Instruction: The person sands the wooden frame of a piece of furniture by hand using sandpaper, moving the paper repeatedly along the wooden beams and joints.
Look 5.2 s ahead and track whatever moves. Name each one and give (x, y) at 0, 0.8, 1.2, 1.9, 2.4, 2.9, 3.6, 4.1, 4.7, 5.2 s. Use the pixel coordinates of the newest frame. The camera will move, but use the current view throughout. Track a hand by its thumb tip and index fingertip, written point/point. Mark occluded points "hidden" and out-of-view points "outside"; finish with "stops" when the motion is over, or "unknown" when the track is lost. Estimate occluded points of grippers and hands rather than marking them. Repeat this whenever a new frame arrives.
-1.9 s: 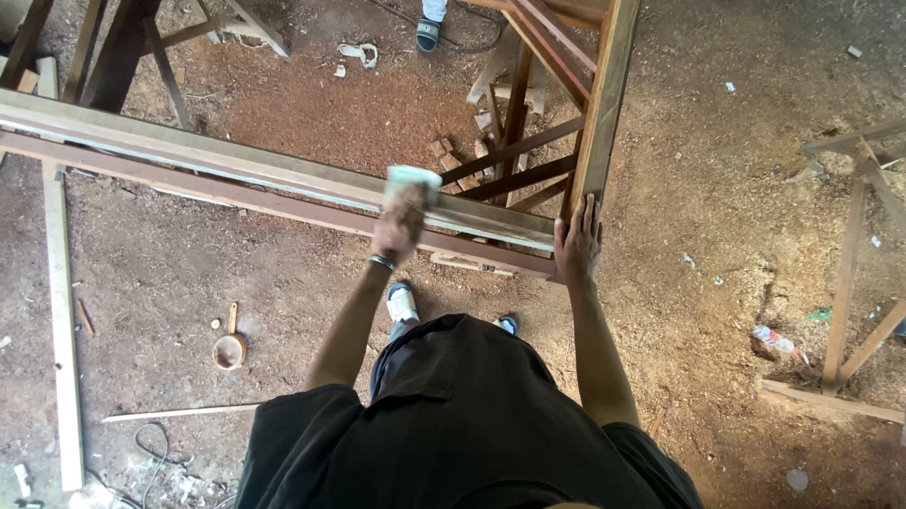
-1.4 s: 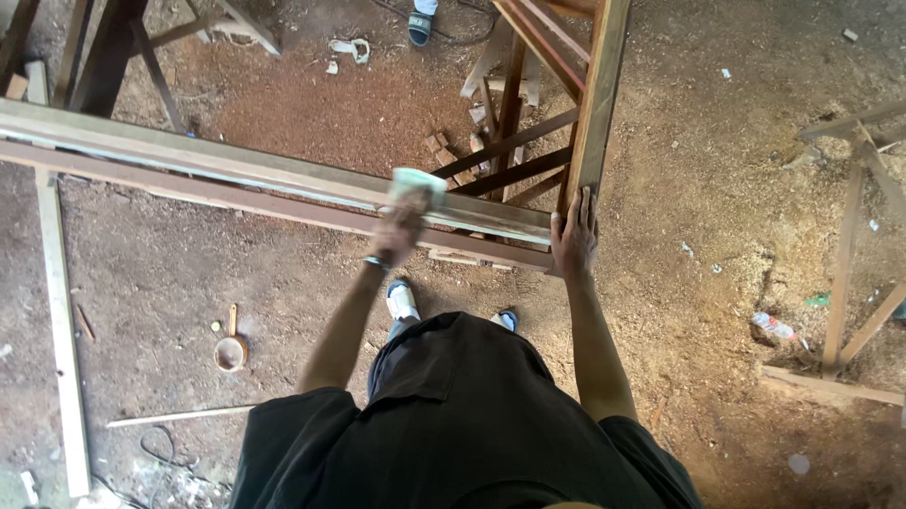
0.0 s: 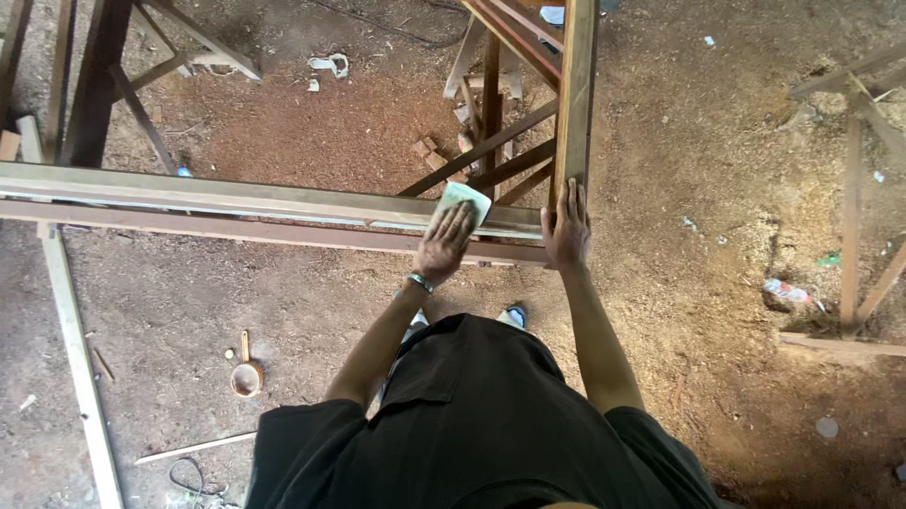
pale green sandpaper: (462, 208) (418, 191) (423, 189) (390, 191) (405, 190) (476, 202) (469, 202) (468, 187) (448, 186) (431, 182)
left hand: (451, 232)/(466, 206) (431, 219)/(436, 189) (416, 218)/(427, 189) (409, 211)/(402, 186) (424, 212)/(418, 185) (470, 229)/(482, 202) (457, 246)/(474, 215) (477, 218)/(482, 187) (455, 204)/(452, 181) (441, 207)/(440, 180)
right hand: (546, 209)/(567, 182) (552, 219)/(581, 192) (552, 217)/(580, 190) (538, 217)/(564, 187) (539, 213)/(565, 183) (560, 220)/(586, 192) (556, 212)/(582, 184) (515, 222)/(547, 181) (524, 240)/(547, 186) (524, 252)/(550, 186)

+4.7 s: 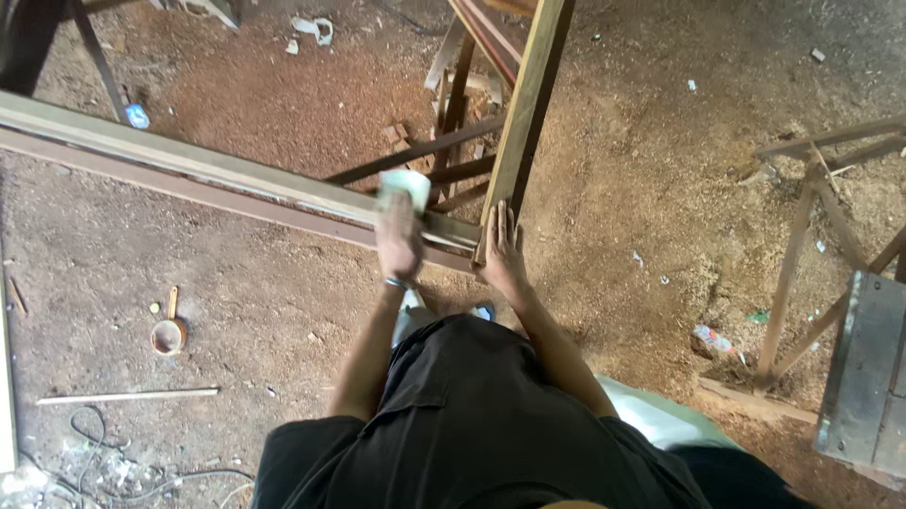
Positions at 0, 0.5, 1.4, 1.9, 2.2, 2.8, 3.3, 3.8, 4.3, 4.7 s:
pale green sandpaper: (402, 192) (385, 186) (526, 198) (536, 220) (530, 203) (525, 184) (516, 190) (486, 196) (498, 184) (502, 169)
left hand: (406, 212)/(406, 188) (391, 212)/(394, 186) (547, 223)/(529, 198) (561, 243)/(540, 221) (554, 222)/(534, 206) (555, 199)/(531, 185) (540, 185)/(516, 187) (512, 196)/(489, 191) (525, 187)/(499, 185) (529, 165)/(504, 168)
right hand: (472, 257)/(499, 210) (468, 270)/(502, 210) (565, 201)/(567, 162) (547, 152)/(543, 120) (554, 159)/(546, 134) (565, 136)/(552, 112) (577, 42)/(572, 27) (538, 51)/(535, 44) (532, 51)/(529, 48) (528, 48)/(528, 44)

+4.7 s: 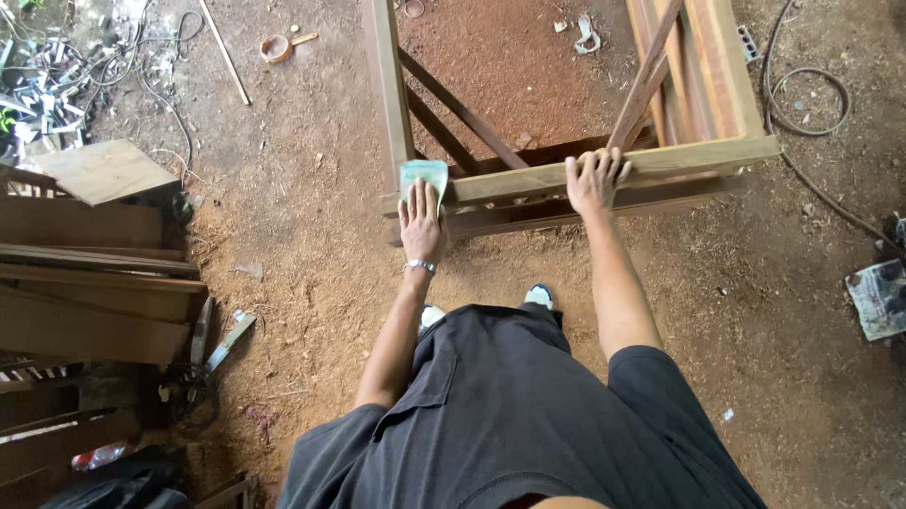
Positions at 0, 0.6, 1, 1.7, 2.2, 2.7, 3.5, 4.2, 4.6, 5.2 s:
pale green sandpaper: (422, 182) (415, 196) (470, 188) (435, 204) (370, 199) (411, 203) (429, 200) (429, 191) (530, 183) (425, 197)
left hand: (440, 208)/(426, 185) (429, 216)/(414, 193) (482, 213)/(479, 182) (440, 226)/(445, 200) (379, 241)/(376, 204) (431, 227)/(424, 199) (433, 231)/(442, 200) (450, 212)/(441, 187) (548, 215)/(545, 189) (442, 223)/(439, 199)
right hand: (572, 161)/(584, 164) (552, 187)/(565, 170) (554, 186)/(567, 165) (546, 207)/(559, 187) (550, 203)/(564, 188) (558, 201)/(569, 190) (560, 199)/(573, 184) (555, 197)/(563, 168) (558, 196)/(561, 173) (553, 202)/(556, 181)

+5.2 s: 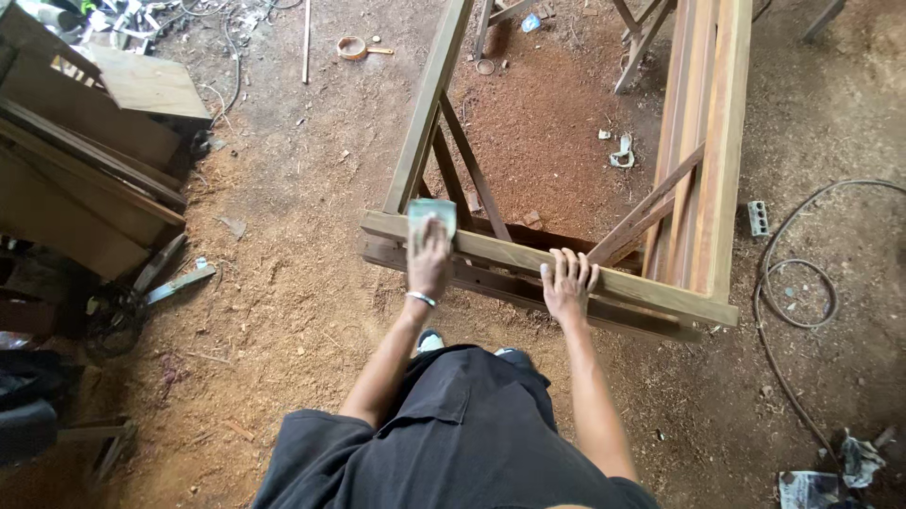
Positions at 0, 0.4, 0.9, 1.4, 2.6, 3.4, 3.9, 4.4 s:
pale green sandpaper: (432, 221) (437, 216) (443, 205) (387, 207) (542, 239) (585, 234) (583, 226) (523, 225)
left hand: (439, 249)/(443, 227) (420, 241)/(445, 222) (438, 230)/(459, 211) (403, 230)/(399, 208) (539, 267)/(547, 244) (585, 261)/(589, 243) (596, 254)/(592, 229) (547, 247)/(533, 224)
right hand: (544, 265)/(554, 249) (552, 263)/(563, 249) (546, 258)/(560, 245) (554, 250)/(565, 239) (575, 280)/(591, 246) (696, 273)/(710, 257) (697, 264)/(709, 251) (691, 266)/(707, 252)

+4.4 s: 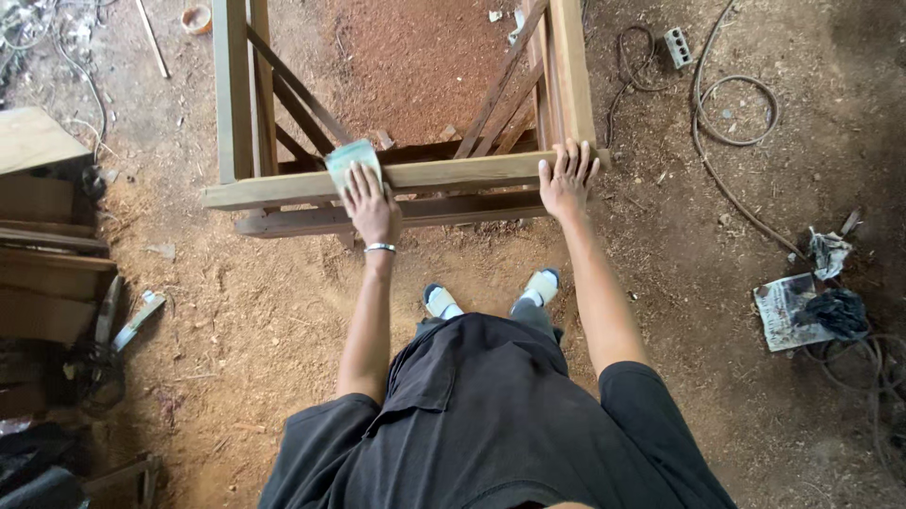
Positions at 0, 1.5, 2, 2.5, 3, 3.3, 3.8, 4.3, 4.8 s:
pale green sandpaper: (354, 165) (350, 154) (375, 126) (461, 125) (470, 94) (458, 79) (479, 85) (545, 88) (579, 91)
left hand: (387, 182)/(366, 162) (378, 172)/(361, 151) (404, 139)/(387, 124) (493, 129)/(468, 124) (502, 91)/(475, 93) (495, 79)/(467, 79) (511, 81)/(484, 82) (566, 71)/(540, 84) (594, 71)/(573, 85)
right hand: (543, 163)/(558, 144) (423, 191)/(414, 155) (472, 146)/(462, 129) (522, 134)/(496, 119) (516, 95)/(488, 85) (528, 48)/(511, 53) outside outside outside

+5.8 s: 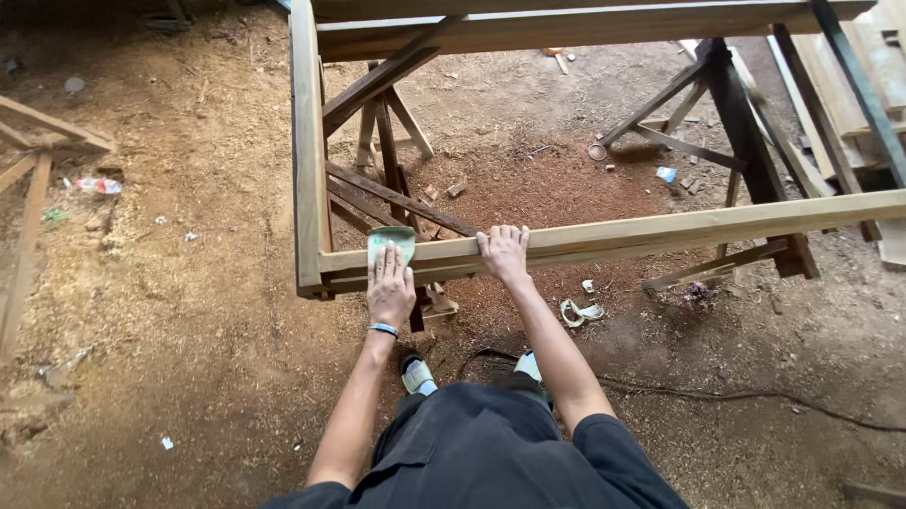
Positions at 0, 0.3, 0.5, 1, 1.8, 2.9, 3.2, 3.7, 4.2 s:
pale green sandpaper: (391, 250) (408, 250) (466, 236) (383, 234) (310, 260) (298, 279) (360, 266) (401, 251) (424, 229)
left hand: (407, 270)/(394, 247) (430, 265)/(414, 246) (487, 254)/(474, 236) (403, 246)/(394, 228) (329, 272)/(311, 252) (324, 296)/(307, 271) (380, 289)/(367, 262) (418, 277)/(411, 251) (443, 248)/(433, 227)
right hand: (480, 238)/(490, 237) (519, 240)/(522, 226) (602, 201)/(611, 190) (612, 196)/(620, 195) (501, 248)/(507, 230) (482, 249)/(487, 251) (486, 250)/(491, 252) (487, 240)/(490, 240) (520, 201)/(515, 193)

